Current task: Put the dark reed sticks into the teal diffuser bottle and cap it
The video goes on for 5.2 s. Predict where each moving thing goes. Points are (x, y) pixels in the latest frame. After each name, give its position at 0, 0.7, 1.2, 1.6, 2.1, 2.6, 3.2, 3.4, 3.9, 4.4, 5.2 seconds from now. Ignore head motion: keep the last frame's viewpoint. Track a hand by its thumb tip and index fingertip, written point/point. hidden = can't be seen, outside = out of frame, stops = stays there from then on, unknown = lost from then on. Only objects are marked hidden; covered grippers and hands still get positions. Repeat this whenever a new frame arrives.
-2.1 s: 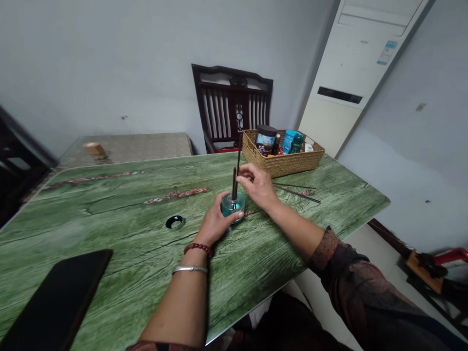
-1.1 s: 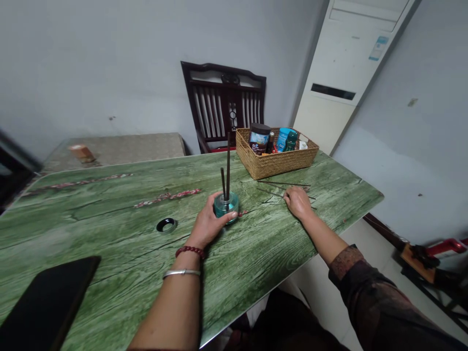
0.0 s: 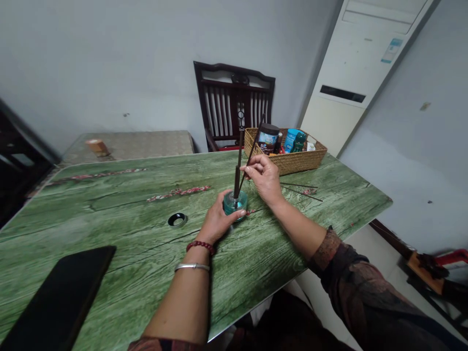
dark reed stick: (251, 156) (243, 164) (243, 164) (243, 164) (243, 164) (243, 164) hidden hidden hidden hidden hidden
dark reed stick: (302, 194) (293, 196) (289, 196) (278, 195) (281, 207) (281, 153) (241, 167) hidden hidden hidden hidden
dark reed stick: (296, 185) (296, 185) (296, 185) (296, 185) (296, 185) (296, 185) (296, 185) (296, 185) (283, 185) (305, 147) (264, 172)
right hand: (243, 165)/(250, 166) (293, 187)/(289, 184) (290, 196)/(289, 196) (281, 198)/(276, 197) (282, 207)/(275, 207) (274, 156)/(277, 154) (242, 179)/(241, 178) (265, 180)/(260, 178) (282, 185)/(279, 184) (265, 160)/(267, 158) (250, 191)/(246, 183)

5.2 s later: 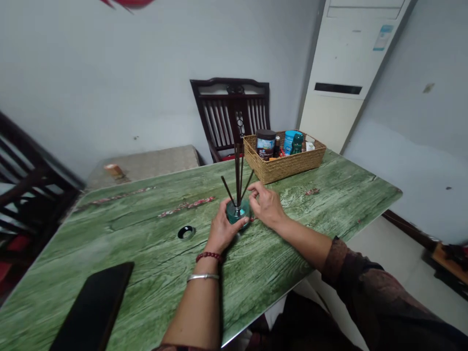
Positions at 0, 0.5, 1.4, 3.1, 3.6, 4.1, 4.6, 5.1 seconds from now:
teal glass diffuser bottle: (238, 213) (218, 194) (219, 180) (225, 201) (237, 214) stops
round silver and black cap: (186, 232) (186, 232) (186, 232) (186, 232) (186, 232) (201, 216) (216, 199) (232, 202)
bunch of dark reed sticks: hidden (213, 161) (214, 153) (221, 173) (235, 172) (278, 193) (292, 198) (294, 198)
left hand: (248, 217)/(235, 200) (225, 194)/(213, 183) (200, 210)/(192, 195) (229, 198)/(222, 185) (229, 221)/(219, 202) unknown
right hand: (251, 198)/(246, 191) (253, 205)/(249, 202) (250, 203)/(249, 196) (212, 194)/(227, 167) (225, 170)/(222, 176) (270, 195)/(273, 191) (281, 198)/(286, 194) (286, 199)/(290, 194)

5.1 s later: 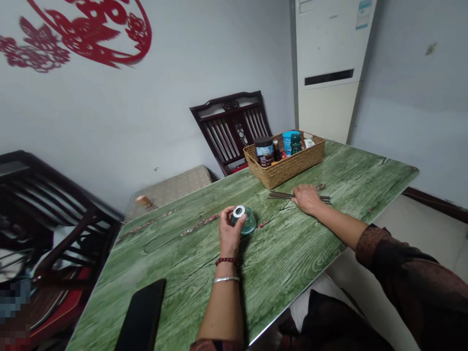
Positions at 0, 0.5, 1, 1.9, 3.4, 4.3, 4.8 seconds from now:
teal glass diffuser bottle: (246, 221) (245, 219) (244, 221) (244, 222) (238, 226) (239, 230) (239, 230)
round silver and black cap: (238, 213) (239, 212) (238, 213) (240, 216) (233, 217) (233, 221) (233, 221)
left hand: (245, 214)/(235, 208) (245, 214)/(239, 207) (246, 215)/(232, 202) (245, 219)/(232, 203) (223, 228)/(221, 222) (228, 250)/(217, 270) (230, 247)/(219, 267)
right hand: (293, 200)/(296, 194) (245, 233)/(243, 209) (241, 235)/(241, 213) (241, 239)/(243, 216) (236, 241)/(235, 216) (267, 218)/(281, 228) (259, 227)/(274, 233)

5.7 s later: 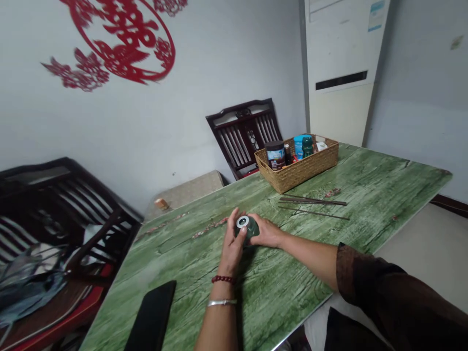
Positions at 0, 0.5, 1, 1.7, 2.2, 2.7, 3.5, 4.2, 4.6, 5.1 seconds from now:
teal glass diffuser bottle: (247, 229) (248, 230) (247, 232) (247, 232) (248, 232) (248, 232) (248, 231) (256, 234) stops
round silver and black cap: (243, 222) (243, 223) (243, 223) (243, 222) (219, 224) (219, 233) (220, 246) stops
dark reed stick: hidden hidden hidden hidden hidden hidden hidden (304, 207) (266, 168) (243, 197)
left hand: (247, 227)/(240, 210) (250, 227)/(235, 212) (219, 224)/(226, 213) (235, 227)/(224, 212) (226, 224)/(214, 223) unknown
right hand: (248, 245)/(245, 218) (248, 246)/(245, 220) (247, 247)/(245, 220) (247, 247)/(246, 221) (247, 248)/(246, 221) (248, 247)/(246, 221) (254, 241)/(249, 216) (312, 206)/(312, 208) (265, 182)/(269, 180) (250, 210)/(252, 208)

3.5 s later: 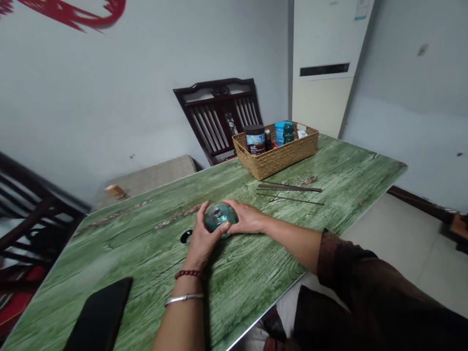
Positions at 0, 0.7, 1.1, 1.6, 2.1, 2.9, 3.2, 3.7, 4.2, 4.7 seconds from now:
teal glass diffuser bottle: (220, 219) (231, 222) stops
dark reed stick: hidden (281, 194) (240, 146) (214, 181) (219, 185) stops
dark reed stick: hidden hidden hidden hidden hidden (286, 194) (274, 179) (243, 157) (220, 188) (233, 189)
left hand: (230, 222)/(211, 202) (239, 226)/(228, 204) stops
right hand: (226, 230)/(222, 203) (289, 193)/(288, 196) (240, 164)/(244, 163) (222, 197)/(225, 194) (288, 180)/(287, 181) (283, 191)/(284, 193) (275, 181)/(274, 181) (241, 160)/(245, 154) (219, 189)/(226, 184) (291, 184)/(288, 182)

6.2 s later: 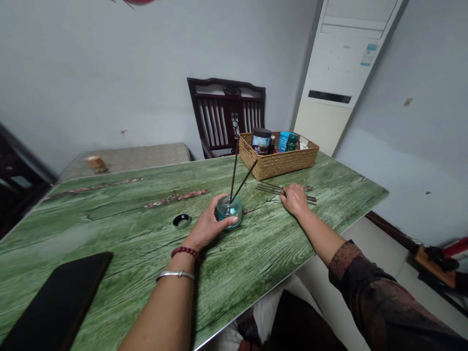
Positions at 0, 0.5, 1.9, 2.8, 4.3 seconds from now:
dark reed stick: (285, 193) (280, 179) hidden hidden hidden
dark reed stick: hidden hidden (286, 193) (284, 199) (219, 184)
right hand: (282, 195)/(284, 195) (278, 180)/(278, 179) (293, 183)/(290, 183) (284, 198)/(283, 199) (256, 185)/(252, 185)

